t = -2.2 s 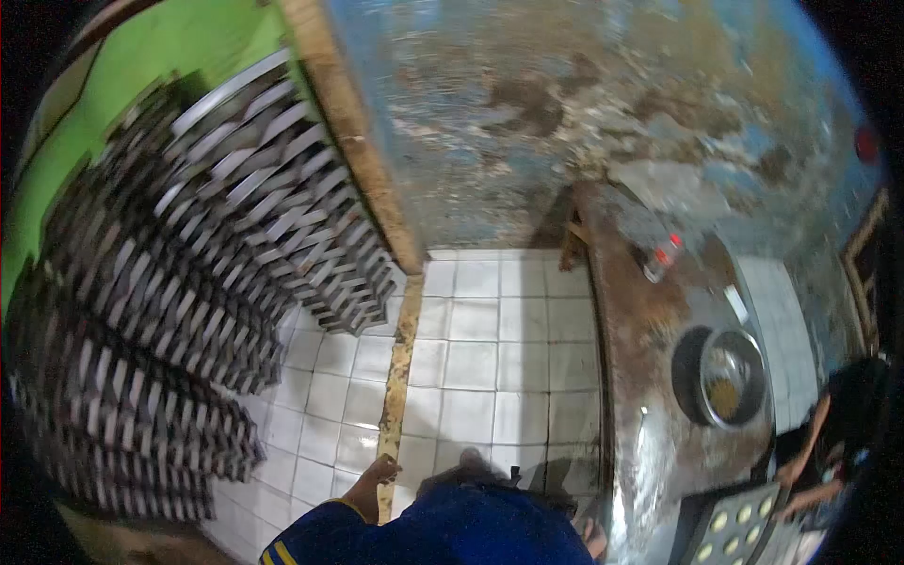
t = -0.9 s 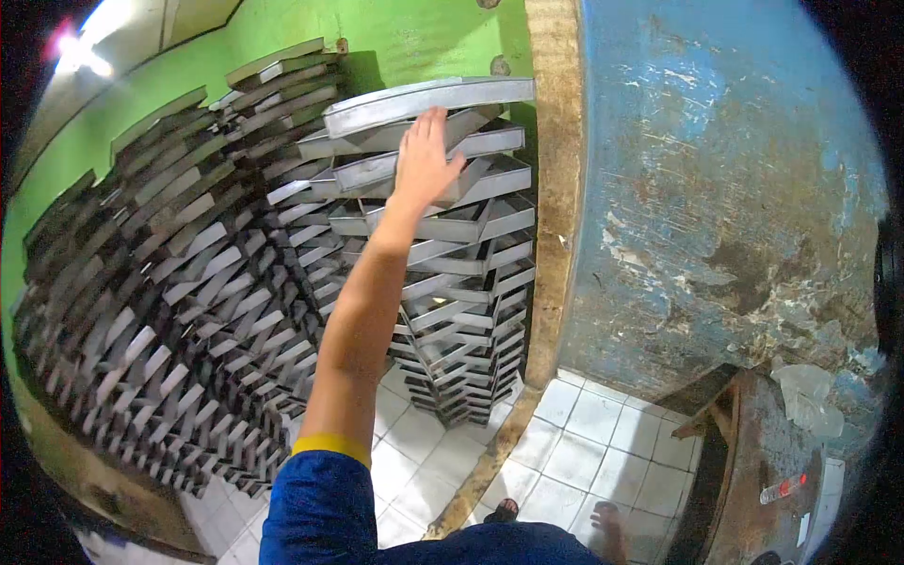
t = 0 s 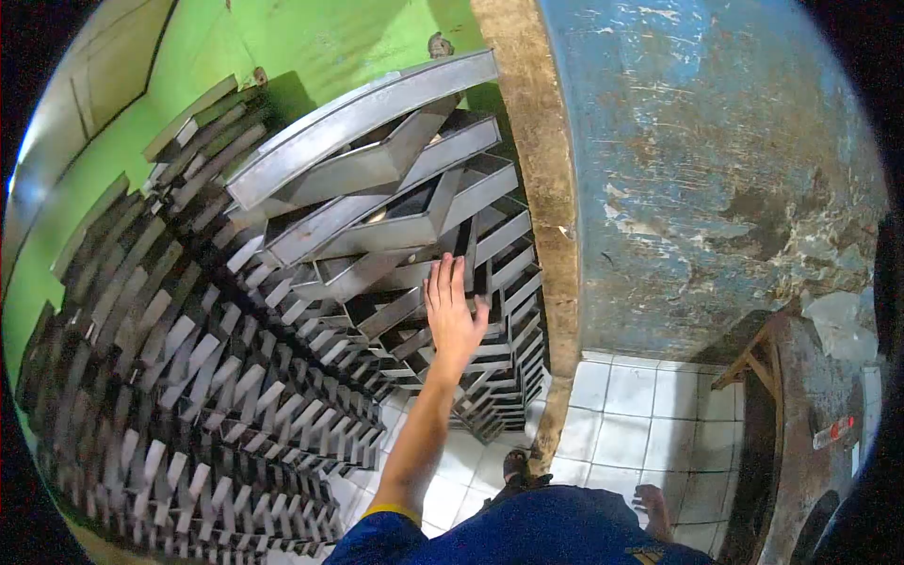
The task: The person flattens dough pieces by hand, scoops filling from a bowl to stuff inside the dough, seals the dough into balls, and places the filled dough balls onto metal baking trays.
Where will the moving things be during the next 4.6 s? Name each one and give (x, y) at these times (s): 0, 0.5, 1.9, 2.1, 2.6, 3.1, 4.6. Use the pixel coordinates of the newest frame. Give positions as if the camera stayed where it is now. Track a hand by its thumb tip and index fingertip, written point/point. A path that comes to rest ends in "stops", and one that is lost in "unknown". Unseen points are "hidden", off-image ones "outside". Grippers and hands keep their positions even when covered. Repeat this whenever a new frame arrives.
left hand: (477, 297)/(459, 259) (473, 294)/(456, 255) (450, 330)/(427, 300) (474, 341)/(456, 299) (358, 226)/(310, 183) (386, 190)/(351, 138) (480, 346)/(454, 310)
right hand: (646, 490)/(640, 489) (655, 482)/(652, 478) (652, 499)/(648, 500) (650, 490)/(645, 491) (623, 434)/(623, 431) (630, 467)/(626, 464) (650, 479)/(643, 483)

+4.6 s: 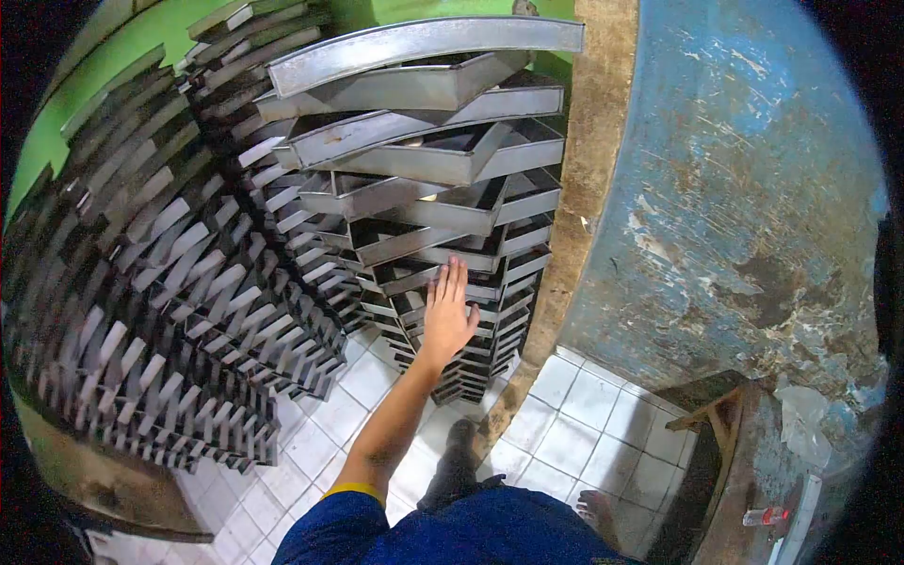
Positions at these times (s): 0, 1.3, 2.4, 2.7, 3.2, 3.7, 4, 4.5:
stack of metal baking trays: (431, 148) (414, 146) (458, 155) (473, 162) (660, 510) hidden hidden hidden
left hand: (476, 307)/(462, 263) (352, 145)/(365, 146) (410, 167)/(427, 169) (423, 207)/(446, 209) (552, 541)/(578, 531) outside unknown
right hand: (590, 492)/(582, 493) (444, 243)/(477, 266) (451, 272)/(482, 285) (456, 322)/(486, 326) outside unknown

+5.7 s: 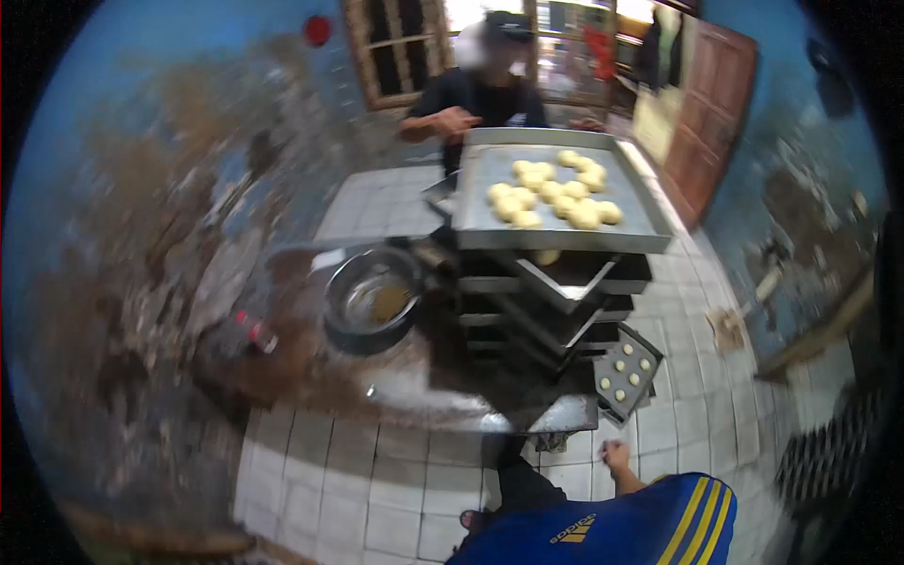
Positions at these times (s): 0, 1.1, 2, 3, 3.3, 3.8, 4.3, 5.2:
bunch of dough balls: (511, 205) (511, 205) (511, 205) (477, 221) (412, 278) (295, 540) outside hidden
left hand: (411, 541)/(414, 543) outside (436, 320)/(447, 309) (285, 409)/(290, 403) (276, 492)/(277, 486) outside unknown
right hand: (606, 439)/(602, 447) (547, 446)/(558, 450) (557, 239)/(535, 214) (438, 191)/(388, 169) (322, 280)/(298, 272) (227, 555)/outside unknown

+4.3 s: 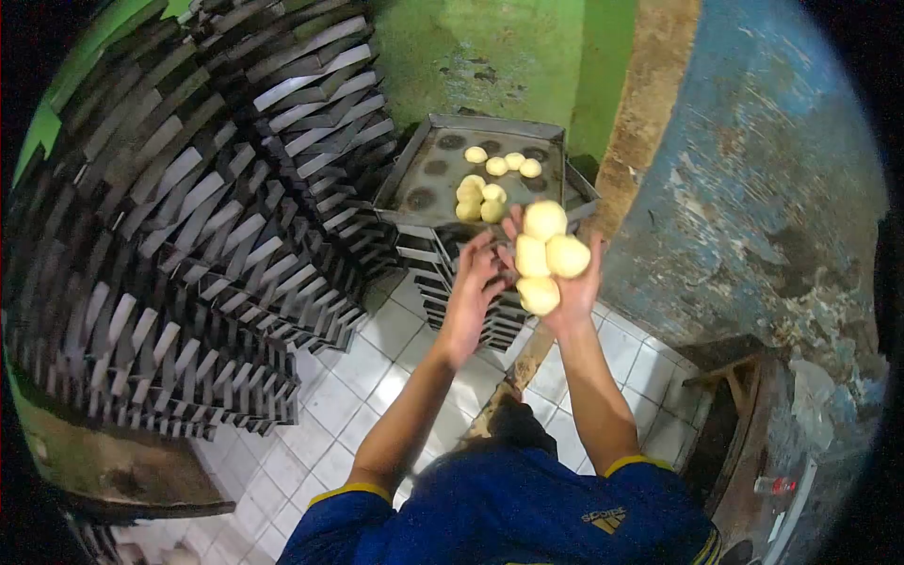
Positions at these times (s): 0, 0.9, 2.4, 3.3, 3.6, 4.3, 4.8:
bunch of dough balls: (544, 254) (425, 124) (426, 147) (432, 160) (432, 160) hidden hidden
left hand: (483, 253)/(490, 236) (412, 107)/(425, 107) (428, 146)/(433, 134) (448, 122)/(450, 114) (433, 104)/(432, 102) outside unknown
right hand: (603, 231)/(536, 205) (438, 98)/(426, 101) (470, 129)/(483, 129) (559, 417)/(566, 416) (503, 487)/(498, 483) outside unknown

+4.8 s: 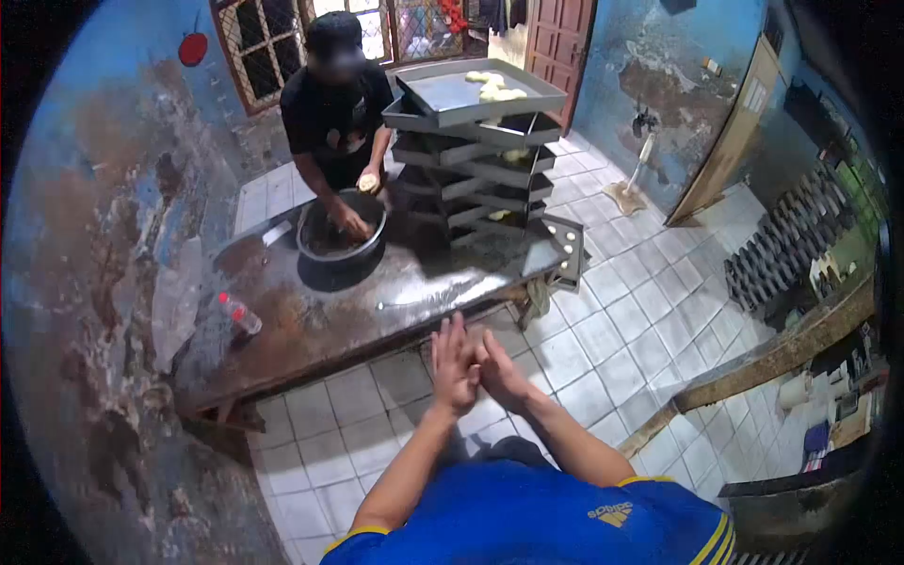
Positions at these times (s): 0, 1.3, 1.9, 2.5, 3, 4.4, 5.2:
pale dough ball: (514, 95) (513, 78) (478, 53) (310, 104) (279, 197) (275, 210) (358, 161)
left hand: (487, 368)/(472, 325) (526, 85)/(523, 74) (468, 63)/(481, 75) (313, 127)/(316, 130) (297, 219)/(282, 207) (290, 223)/(283, 222) (377, 175)/(370, 171)
right hand: (483, 335)/(456, 331) (523, 91)/(520, 92) (486, 89)/(483, 81) (334, 113)/(334, 121) (356, 214)/(353, 199) (361, 213)/(360, 208) (374, 169)/(351, 148)

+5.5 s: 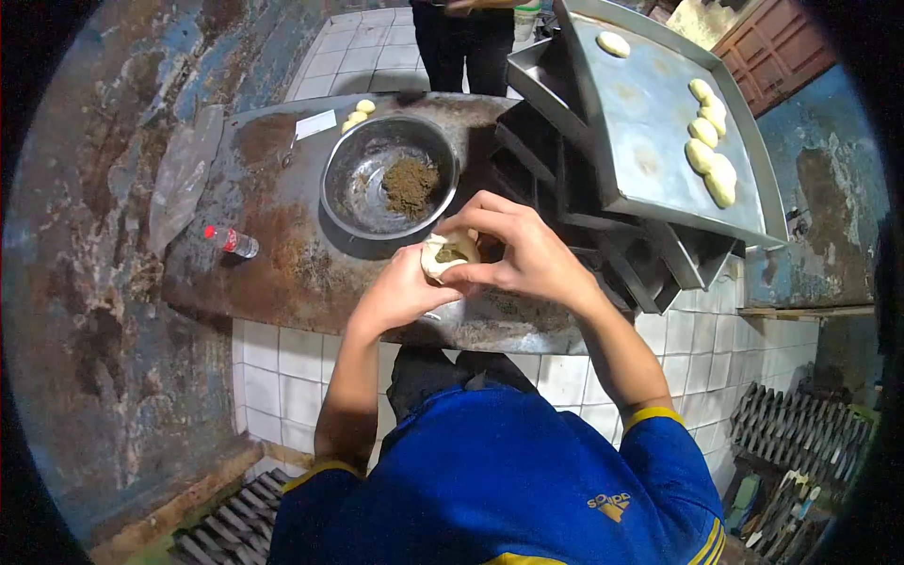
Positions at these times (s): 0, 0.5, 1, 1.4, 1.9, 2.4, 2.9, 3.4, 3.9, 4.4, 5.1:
pale dough ball: (449, 257) (425, 267) (343, 242) (340, 232) (423, 256) (547, 175) (663, 152) (650, 156) stops
pale dough ball: (722, 189) (722, 189) (722, 189) (722, 189) (722, 189) (722, 189) (722, 189) (722, 189) (719, 181) (774, 224) (389, 134)
left hand: (463, 296)/(467, 260) (423, 262)/(432, 241) (334, 247)/(347, 225) (300, 234)/(302, 210) (423, 307)/(421, 248) (628, 192)/(595, 122) (679, 173)/(681, 94) (691, 210)/(673, 172) (740, 163)/(764, 156) (754, 169)/(753, 166) (308, 90)/(357, 102)
right hand: (459, 277)/(449, 232) (416, 303)/(409, 207) (324, 278)/(341, 180) (326, 245)/(334, 207) (411, 273)/(444, 228) (620, 289)/(612, 231) (681, 164)/(670, 129) (726, 90)/(682, 69) (732, 200)/(737, 194) (810, 230)/(786, 196) (380, 69)/(373, 93)

